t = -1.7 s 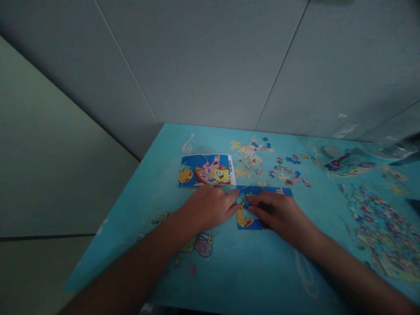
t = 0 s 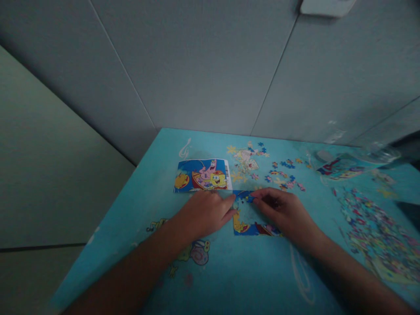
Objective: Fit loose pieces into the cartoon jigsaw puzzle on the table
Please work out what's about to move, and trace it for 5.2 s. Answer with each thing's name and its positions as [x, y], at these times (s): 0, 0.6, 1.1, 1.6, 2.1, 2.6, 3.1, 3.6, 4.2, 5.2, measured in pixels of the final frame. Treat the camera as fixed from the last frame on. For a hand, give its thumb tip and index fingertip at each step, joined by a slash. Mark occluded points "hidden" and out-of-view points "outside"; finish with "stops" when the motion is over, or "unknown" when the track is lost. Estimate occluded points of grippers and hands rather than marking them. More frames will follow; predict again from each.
small blue jigsaw piece: [249, 199] [250, 200] [252, 208] hidden hidden hidden hidden hidden hidden hidden
small blue jigsaw piece: hidden hidden hidden hidden hidden [285, 164] [241, 201] stops
right hand: [255, 201]/[250, 198] [257, 202]/[252, 202] [260, 214]/[254, 211] [262, 217]/[255, 215] [281, 165]/[281, 161] [282, 165]/[281, 164] [247, 200]/[241, 202] [247, 200]/[241, 202] [246, 207]/[239, 206] [246, 211]/[246, 212]

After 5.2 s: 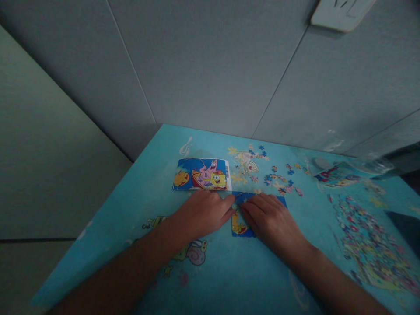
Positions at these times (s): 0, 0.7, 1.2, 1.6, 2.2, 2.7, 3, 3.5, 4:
dark blue jigsaw piece: hidden hidden hidden hidden hidden hidden hidden [270, 177] [275, 185]
left hand: [232, 211]/[231, 200] [231, 211]/[230, 201] [230, 209]/[231, 198] [227, 210]/[228, 195] [230, 208]/[234, 194] [230, 209]/[235, 199] [230, 209]/[230, 206] [234, 213]/[230, 213] [235, 211]/[228, 212]
right hand: [245, 213]/[244, 213] [243, 214]/[237, 213] [313, 178]/[305, 179] [324, 174]/[312, 177] [330, 176]/[349, 197] [329, 173]/[339, 191] [298, 180]/[298, 180] [273, 182]/[268, 175] [277, 192]/[271, 181]

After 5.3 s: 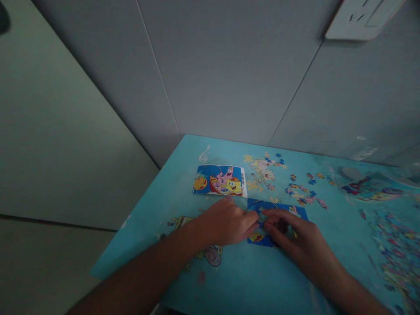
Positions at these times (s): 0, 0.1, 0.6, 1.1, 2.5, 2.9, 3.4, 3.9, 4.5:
left hand: [257, 226]/[249, 222] [256, 222]/[247, 218] [249, 215]/[245, 212] stops

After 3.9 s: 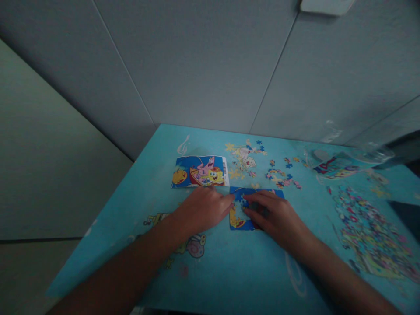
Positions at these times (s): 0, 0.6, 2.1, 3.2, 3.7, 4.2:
dark blue jigsaw piece: [243, 203] [245, 203] [245, 200] [249, 200] [250, 197] [246, 193]
right hand: [249, 209]/[243, 200] [253, 205]/[243, 198] [252, 204]/[246, 195] [253, 202]/[249, 205] [256, 200]/[248, 197] [252, 196]/[243, 191]

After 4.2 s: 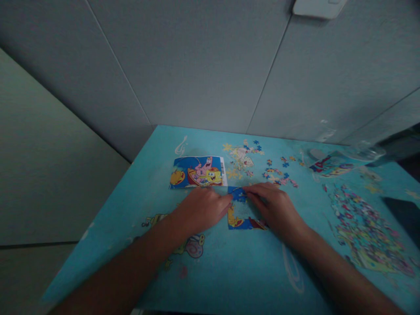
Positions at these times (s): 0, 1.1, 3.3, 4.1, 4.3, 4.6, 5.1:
dark blue jigsaw piece: [244, 192] [241, 197] [326, 212] [300, 180] [303, 184] [303, 182] [300, 181]
left hand: [229, 205]/[229, 198] [225, 204]/[227, 198] [229, 207]/[226, 203] [230, 208]/[228, 207] [224, 208]/[225, 207] [220, 210]/[221, 209] [229, 203]/[218, 218]
right hand: [250, 196]/[241, 191] [247, 203]/[240, 193] [334, 216]/[328, 214] [307, 184]/[300, 180] [310, 186]/[305, 180] [309, 185]/[305, 183] [306, 183]/[303, 182]

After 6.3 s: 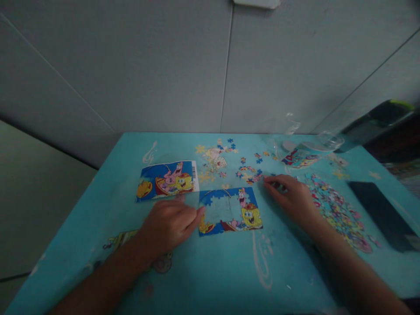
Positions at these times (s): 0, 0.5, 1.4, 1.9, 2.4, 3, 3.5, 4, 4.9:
dark blue jigsaw piece: [264, 179] [239, 174] [252, 180] hidden hidden hidden hidden hidden hidden
left hand: [200, 211]/[185, 226] [204, 215]/[190, 228] [202, 218]/[191, 231] [199, 217]/[191, 231] [199, 220]/[192, 234] [200, 219]/[192, 232] [200, 218]/[194, 230] [202, 219]/[195, 231] [205, 223]/[193, 234]
right hand: [267, 185]/[263, 182] [245, 178]/[241, 176] [259, 180]/[254, 179] [253, 193]/[244, 191] [257, 184]/[250, 180] [262, 173]/[256, 162] [260, 176]/[254, 167] [259, 177]/[253, 169] [244, 181]/[243, 181]

